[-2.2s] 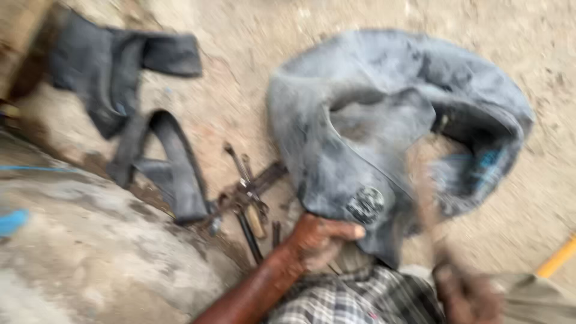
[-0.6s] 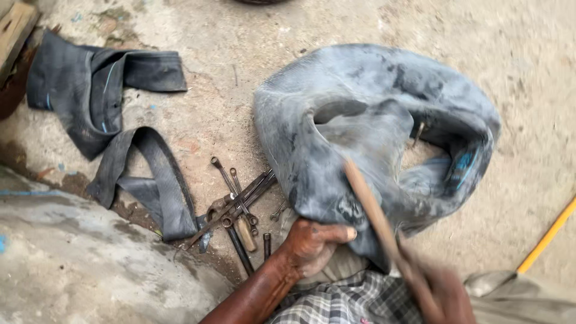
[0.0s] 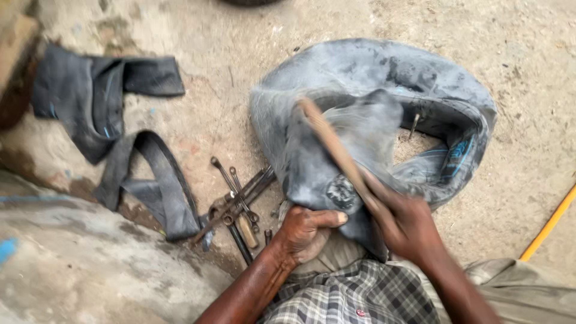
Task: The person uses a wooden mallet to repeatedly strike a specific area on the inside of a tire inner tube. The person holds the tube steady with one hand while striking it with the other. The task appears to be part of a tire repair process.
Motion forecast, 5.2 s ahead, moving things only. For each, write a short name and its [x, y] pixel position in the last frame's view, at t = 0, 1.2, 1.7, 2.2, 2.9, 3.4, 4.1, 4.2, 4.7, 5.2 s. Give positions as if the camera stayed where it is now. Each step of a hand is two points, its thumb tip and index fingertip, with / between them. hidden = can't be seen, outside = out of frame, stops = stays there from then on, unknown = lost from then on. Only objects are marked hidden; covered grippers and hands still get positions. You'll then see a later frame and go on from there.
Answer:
large gray rubber inner tube: [369, 137] [354, 144] [349, 148] [343, 149] [332, 145] [332, 145] [327, 145] [331, 147] [333, 144] [328, 144]
long rusty brown rasp: [342, 157] [326, 129] [305, 139] [284, 143] [374, 166] [380, 163] [321, 170] [273, 158] [266, 154] [269, 147]
left hand: [339, 218]/[344, 210] [326, 220]/[332, 206] [315, 228]/[317, 192] [308, 219]/[299, 173] [310, 217]/[307, 182] [309, 213]/[300, 182] [303, 215]/[300, 181] [298, 215]/[297, 176] [303, 203]/[302, 173] [302, 200]/[303, 171]
right hand: [374, 208]/[371, 184] [364, 188]/[357, 163] [349, 184]/[343, 159] [343, 184]/[333, 157] [402, 208]/[395, 180] [408, 206]/[403, 175] [366, 216]/[355, 186] [341, 191]/[332, 168] [322, 187]/[315, 167] [338, 179]/[335, 162]

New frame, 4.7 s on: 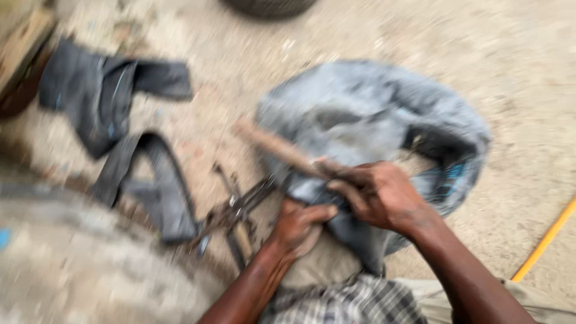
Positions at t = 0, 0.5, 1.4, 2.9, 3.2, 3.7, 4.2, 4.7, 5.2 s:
large gray rubber inner tube: [369, 153] [364, 152] [361, 146] [361, 145] [364, 146] [364, 147] [364, 146] stops
long rusty brown rasp: [293, 157] [294, 151] [338, 166] [339, 166] [384, 142] [363, 126] [345, 118] [337, 121] [328, 124]
left hand: [334, 210]/[333, 179] [334, 207]/[334, 178] [335, 205]/[334, 185] [333, 203]/[332, 179] [327, 204]/[324, 172] [330, 201]/[332, 167] [328, 202]/[324, 162] [326, 201]/[325, 165] [322, 201]/[317, 162]
right hand: [350, 195]/[343, 174] [363, 188]/[360, 172] [370, 213]/[367, 182] [376, 209]/[372, 183] [411, 189]/[407, 162] [391, 181]/[391, 156] [376, 171]/[373, 147] [369, 171]/[364, 148] [361, 171]/[356, 153]

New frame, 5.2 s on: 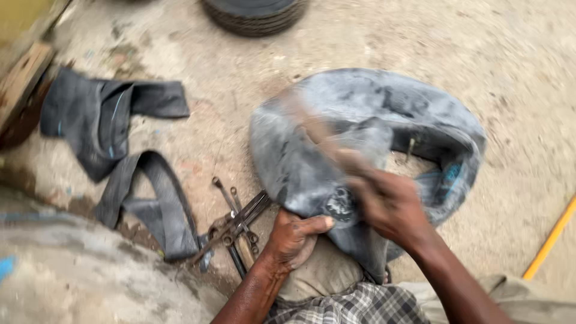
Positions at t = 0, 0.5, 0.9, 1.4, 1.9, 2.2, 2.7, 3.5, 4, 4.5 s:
long rusty brown rasp: [328, 146] [299, 154] [321, 170] [328, 168] [333, 174] [374, 168] [370, 144] [331, 179] [351, 193] [359, 205]
left hand: [326, 224]/[319, 183] [330, 223]/[325, 185] [329, 221]/[332, 205] [331, 220]/[331, 195] [333, 219]/[336, 201] [331, 220]/[327, 197] [324, 220]/[316, 188] [327, 222]/[328, 200] [327, 224]/[327, 206] [325, 228]/[325, 208]
right hand: [364, 191]/[358, 173] [357, 194]/[349, 172] [364, 215]/[357, 187] [366, 214]/[359, 188] [375, 225]/[369, 197] [384, 226]/[377, 203] [402, 197]/[398, 172] [368, 221]/[361, 193] [381, 232]/[371, 200] [388, 239]/[380, 208]

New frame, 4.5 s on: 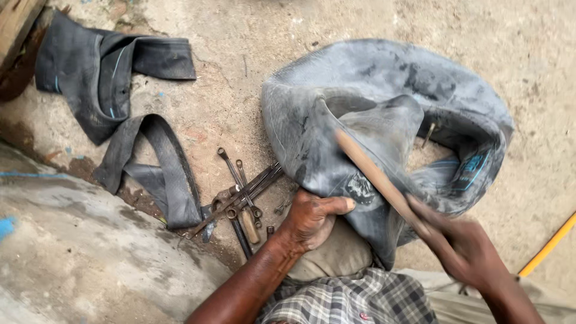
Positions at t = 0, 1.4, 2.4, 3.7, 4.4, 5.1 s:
large gray rubber inner tube: [382, 142] [393, 140] [392, 137] [381, 131] [388, 134] [393, 134]
long rusty brown rasp: [383, 184] [400, 164] [330, 115] [391, 200] [391, 181] [386, 185]
left hand: [344, 205]/[344, 185] [351, 208]/[344, 172] [350, 207]/[350, 170] [346, 203]/[339, 165] [301, 190]/[317, 193] [322, 162]/[326, 159]
right hand: [412, 223]/[406, 189] [415, 219]/[416, 198] [378, 175]/[371, 148] [424, 237]/[425, 209] [421, 238]/[425, 210] [405, 236]/[411, 210]

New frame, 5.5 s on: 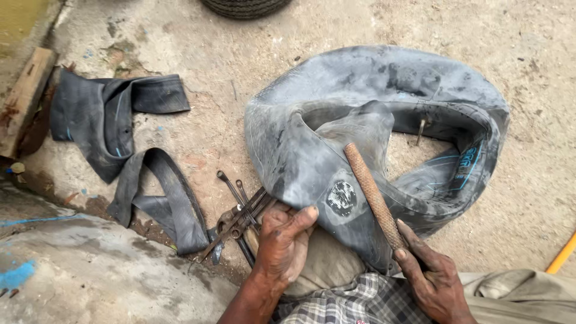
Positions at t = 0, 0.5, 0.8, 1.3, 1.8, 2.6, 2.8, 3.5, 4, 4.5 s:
large gray rubber inner tube: [373, 146] [367, 147] [360, 146] [353, 146] [350, 150] [346, 151] [350, 153] [353, 156] [353, 159] [369, 152]
long rusty brown rasp: [375, 200] [373, 201] [343, 171] [326, 154] [322, 149] [364, 214] [326, 148] [366, 157] [388, 144] [385, 178]
left hand: [311, 211]/[306, 219] [332, 218]/[332, 206] [337, 216]/[338, 187] [337, 212]/[340, 185] [340, 210]/[338, 181] [344, 211]/[341, 186] [335, 210]/[332, 181] [338, 206]/[335, 189] [332, 206]/[325, 200] [286, 183]/[298, 170]
right hand: [401, 257]/[404, 226] [402, 268]/[404, 236] [378, 229]/[376, 198] [376, 215]/[374, 186] [374, 204]/[370, 177] [399, 255]/[397, 222] [369, 198]/[367, 170] [387, 216]/[383, 183] [409, 200]/[410, 165] [401, 222]/[405, 195]

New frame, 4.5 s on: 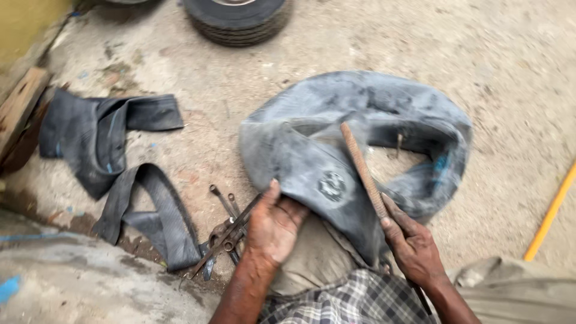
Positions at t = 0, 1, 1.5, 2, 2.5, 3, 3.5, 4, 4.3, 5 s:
large gray rubber inner tube: [355, 158] [389, 162] [360, 166] [352, 160] [352, 155] [352, 153] [352, 152] [354, 154] [352, 152] [357, 155]
long rusty brown rasp: [369, 184] [399, 191] [396, 208] [365, 218] [323, 177] [318, 167] [317, 163] [321, 163] [356, 216] [318, 151]
left hand: [278, 188]/[289, 177] [361, 187]/[352, 183] [314, 231]/[312, 211] [325, 224]/[320, 214] [326, 221]/[303, 214] [333, 221]/[321, 217] [328, 218]/[319, 210] [333, 217]/[322, 207] [334, 221]/[333, 202] [336, 215]/[336, 199]
right hand: [386, 225]/[388, 200] [396, 251]/[408, 220] [405, 265]/[410, 232] [384, 265]/[388, 231] [362, 230]/[359, 207] [354, 219]/[350, 203] [350, 215]/[348, 191] [362, 216]/[360, 196] [376, 246]/[372, 219] [354, 199]/[352, 180]

